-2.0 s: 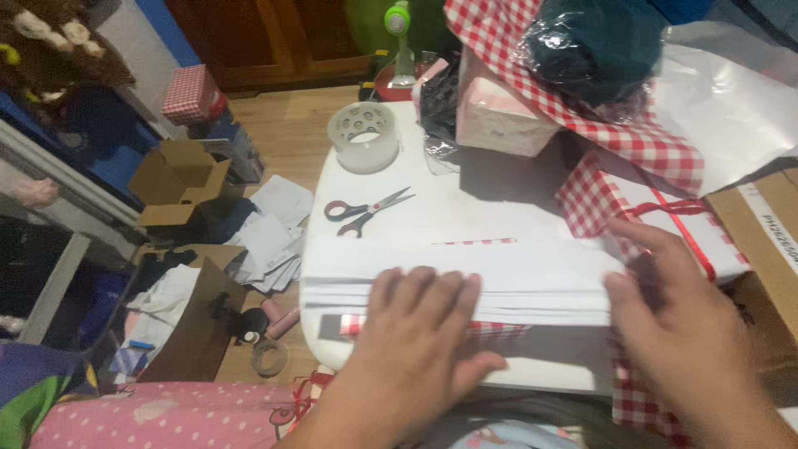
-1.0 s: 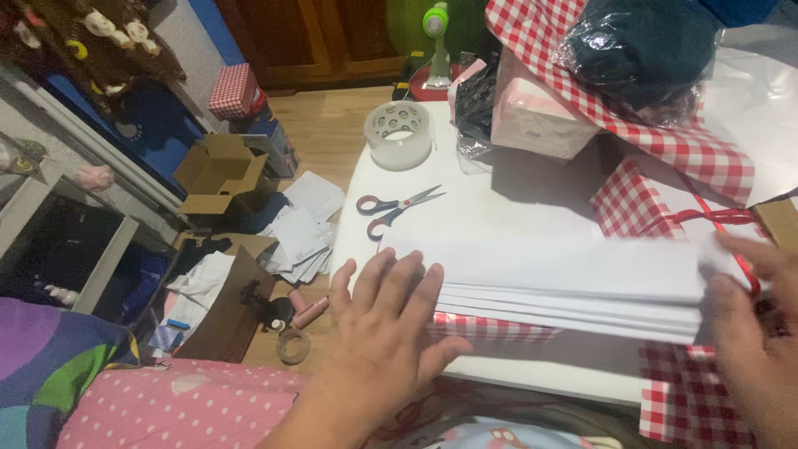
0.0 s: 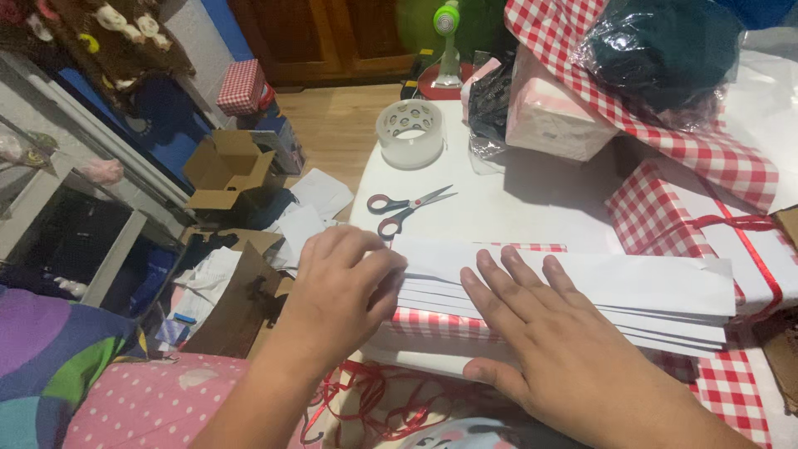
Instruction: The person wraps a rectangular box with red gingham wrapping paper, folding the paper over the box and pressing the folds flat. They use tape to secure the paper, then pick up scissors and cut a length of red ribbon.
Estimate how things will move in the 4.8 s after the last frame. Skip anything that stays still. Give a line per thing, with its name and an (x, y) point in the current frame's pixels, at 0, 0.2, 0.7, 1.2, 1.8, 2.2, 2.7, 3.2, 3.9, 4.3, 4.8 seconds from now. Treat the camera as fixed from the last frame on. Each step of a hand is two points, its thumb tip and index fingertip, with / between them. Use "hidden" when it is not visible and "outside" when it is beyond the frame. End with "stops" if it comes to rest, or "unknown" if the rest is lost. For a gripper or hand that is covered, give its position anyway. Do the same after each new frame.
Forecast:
red gingham wrapped box: (455, 323) (455, 323) (455, 323) (455, 323) (455, 323) (455, 323) (455, 323) (455, 323) (455, 323) (481, 322) (473, 325)
pleated white paper strip: (561, 289) (565, 291) (565, 292) (566, 295) (563, 296) (558, 294) (509, 277) (493, 276) (497, 278) (481, 281) (474, 284)
left hand: (396, 287)/(399, 262) (413, 294)/(430, 266) (390, 275)/(382, 264) (480, 354)/(454, 272) (410, 320)/(376, 275) (395, 262)/(376, 242) (359, 267)/(347, 242) (348, 266)/(337, 242) (465, 327)/(446, 243) (418, 293)/(402, 244) (400, 290)/(379, 251)
right hand: (472, 374)/(474, 275) (472, 377)/(476, 275) (469, 377)/(473, 276) (473, 377)/(472, 281) (469, 377)/(471, 281) (476, 377)/(472, 279) (520, 351)/(518, 268) (560, 349)/(553, 274) (546, 367)/(557, 284) (537, 340)/(546, 288) (566, 319)/(570, 276)

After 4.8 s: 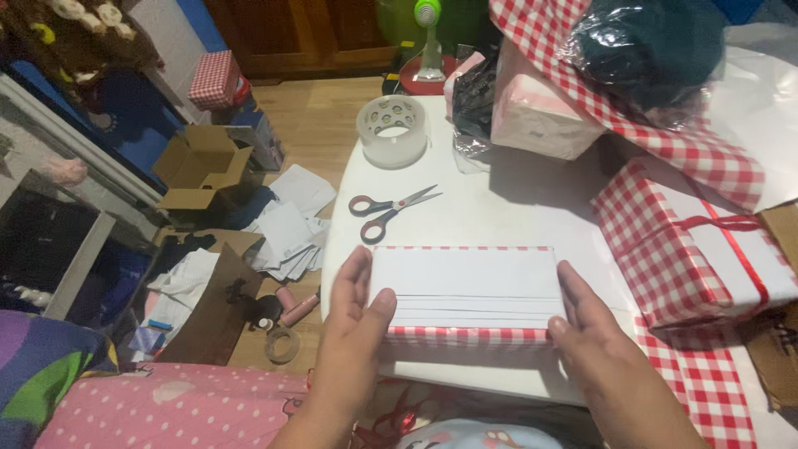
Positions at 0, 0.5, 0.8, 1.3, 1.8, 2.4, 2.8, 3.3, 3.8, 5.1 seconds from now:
red gingham wrapped box: (464, 332) (464, 346) (460, 367) (489, 324) (504, 266) (497, 266) (493, 267) (485, 258) (474, 255) (529, 326)
pleated white paper strip: (464, 287) (452, 283) (444, 294) (484, 273) (389, 269) (385, 275) (463, 266) (603, 250) hidden (534, 284)
left hand: (387, 296)/(365, 254) (354, 290)/(356, 263) (355, 290)/(366, 265) (400, 298)/(387, 263) (430, 319)/(398, 254) (418, 316)/(376, 242) (422, 309)/(396, 248) (406, 275)/(398, 253) (401, 291)/(386, 264) (534, 350)/(538, 255)
right hand: (558, 321)/(560, 275) (559, 386)/(566, 312) (524, 415)/(540, 345) (572, 321)/(588, 285) (611, 275)/(609, 243) (574, 293)/(597, 247) (578, 293)/(592, 247) (572, 305)/(609, 231) (579, 307)/(604, 267) (581, 347)/(583, 278)

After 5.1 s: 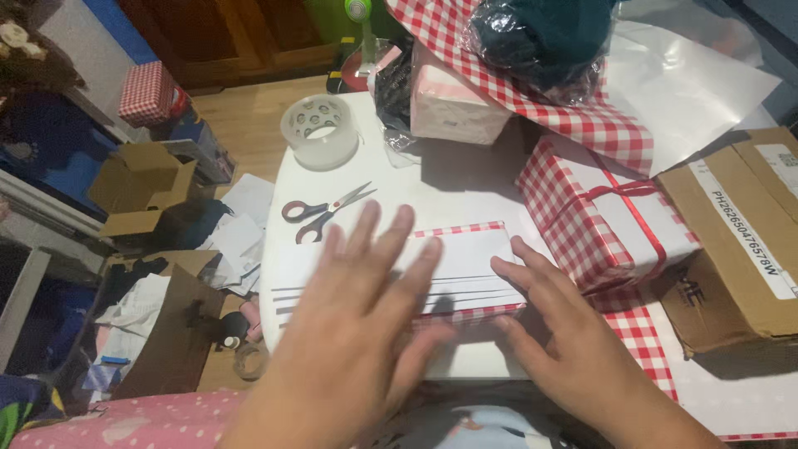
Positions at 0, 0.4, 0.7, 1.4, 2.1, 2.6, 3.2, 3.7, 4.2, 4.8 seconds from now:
red gingham wrapped box: (468, 313) (451, 316) (451, 316) (451, 316) (451, 316) (431, 318) (426, 317) (432, 289) (435, 291) (444, 291)
pleated white paper strip: (443, 274) (441, 266) (442, 266) (436, 261) (400, 276) (407, 272) (413, 273) (422, 245) (421, 249) (403, 247)
left hand: (438, 337)/(429, 248) (423, 328)/(434, 264) (423, 329)/(435, 262) (424, 328)/(435, 261) (404, 313)/(358, 249) (324, 290)/(308, 248) (309, 296)/(321, 257) (327, 271)/(324, 233) (361, 272)/(337, 230) (492, 288)/(461, 217)
right hand: (499, 327)/(494, 262) (512, 305)/(496, 256) (511, 298)/(493, 249) (473, 321)/(466, 249) (455, 329)/(450, 260) (533, 269)/(497, 242) (537, 264)/(499, 238) (535, 246)/(508, 214) (510, 256)/(494, 223) (505, 262)/(494, 224)

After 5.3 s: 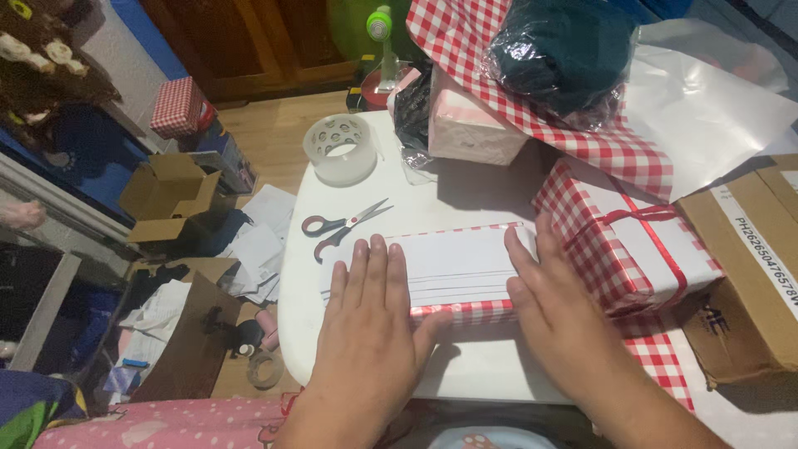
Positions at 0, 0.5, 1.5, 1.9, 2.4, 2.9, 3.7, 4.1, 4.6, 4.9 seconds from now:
pleated white paper strip: (443, 268) (445, 272) (446, 271) (447, 262) (455, 247) (451, 254) stops
roll of clear tape: (340, 150) (340, 150) (340, 150) (340, 150) (340, 150) (340, 150) (370, 175) (374, 180) (351, 155) (371, 159)
left hand: (440, 321)/(388, 253) (431, 322)/(390, 254) (371, 297)/(359, 261) (379, 293)/(359, 253) (401, 273)/(372, 234) (325, 201)/(306, 165) (326, 170)/(346, 166) (328, 165)/(349, 169) (311, 123)/(347, 131) (305, 145)/(331, 156)
right hand: (511, 285)/(510, 235) (467, 316)/(479, 247) (545, 273)/(528, 243) (529, 280)/(525, 239) (521, 303)/(496, 247) (518, 326)/(490, 280) (489, 179)/(426, 119) (412, 152)/(397, 139) (388, 59)/(388, 60) (332, 45)/(337, 45)

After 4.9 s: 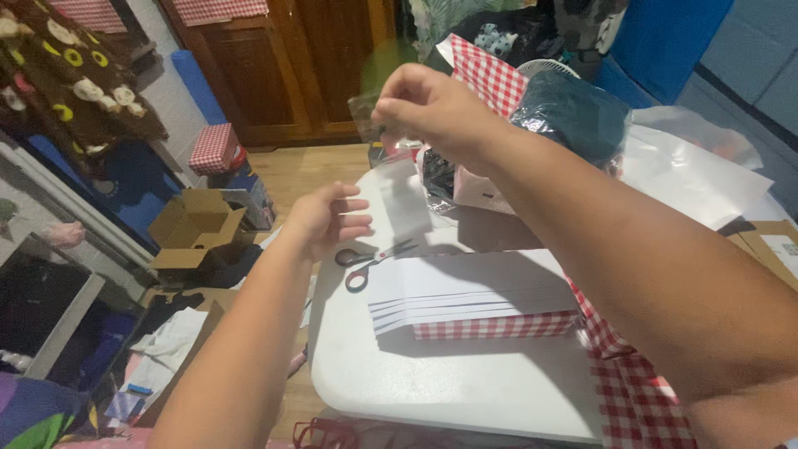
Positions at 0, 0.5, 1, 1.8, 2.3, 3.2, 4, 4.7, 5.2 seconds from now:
roll of clear tape: (401, 200) (387, 204) (403, 222) (403, 222) (404, 224) (404, 230) (409, 214) (379, 216) (379, 216)
black and red scissors: (378, 257) (363, 254) (301, 216) (344, 186) (359, 187) (323, 142) (403, 173) (477, 214) (422, 211)
piece of clear tape: hidden hidden hidden hidden hidden (396, 139) (482, 253) (486, 252) (467, 251)
left hand: (337, 184)/(358, 195) (340, 271)/(332, 263) (282, 237)/(268, 229) (325, 229)/(277, 213) (336, 227)/(297, 214) (324, 186)/(297, 184) (381, 210)/(368, 177) (462, 269)/(459, 226) (459, 237)/(437, 228)
right hand: (380, 108)/(382, 107) (389, 124)/(391, 128) (393, 141)/(398, 143) (390, 155)/(392, 154) (390, 154)/(392, 153) (407, 135)/(399, 145) (506, 245)/(490, 229) (500, 271)/(498, 219) (483, 278)/(472, 234)

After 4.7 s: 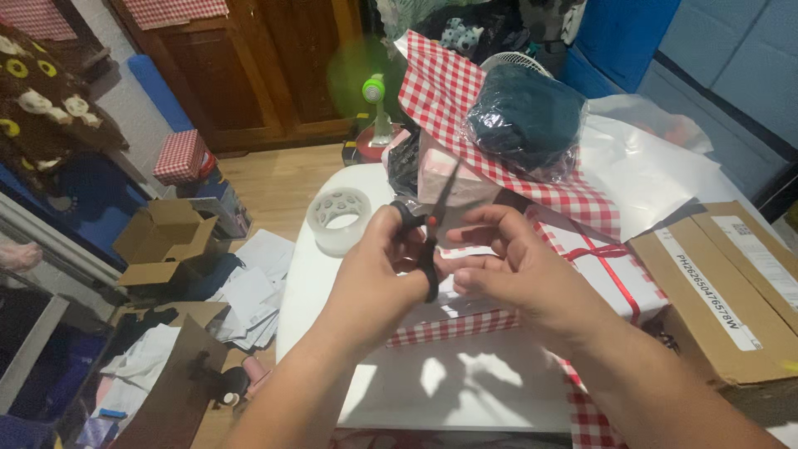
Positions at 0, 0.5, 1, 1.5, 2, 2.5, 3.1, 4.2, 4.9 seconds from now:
black and red scissors: (431, 221) (375, 220) (417, 303) (460, 354) (467, 351) (447, 337) (448, 251) (485, 267) (465, 255)
piece of clear tape: (451, 256) (433, 255) (506, 281) (508, 314) (512, 316) (533, 324) (511, 358) (530, 386) (550, 373)
left hand: (428, 275)/(424, 230) (423, 242)/(402, 233) (423, 354)/(414, 344) (455, 415)/(383, 400) (451, 407)/(401, 409) (444, 389)/(402, 403) (486, 294)/(464, 268) (478, 331)/(481, 279) (483, 320)/(476, 282)
right hand: (465, 274)/(463, 221) (450, 282)/(438, 238) (518, 298)/(492, 265) (528, 330)/(489, 300) (531, 333)/(487, 301) (546, 324)/(517, 274) (525, 360)/(497, 289) (547, 388)/(508, 362) (566, 375)/(507, 348)

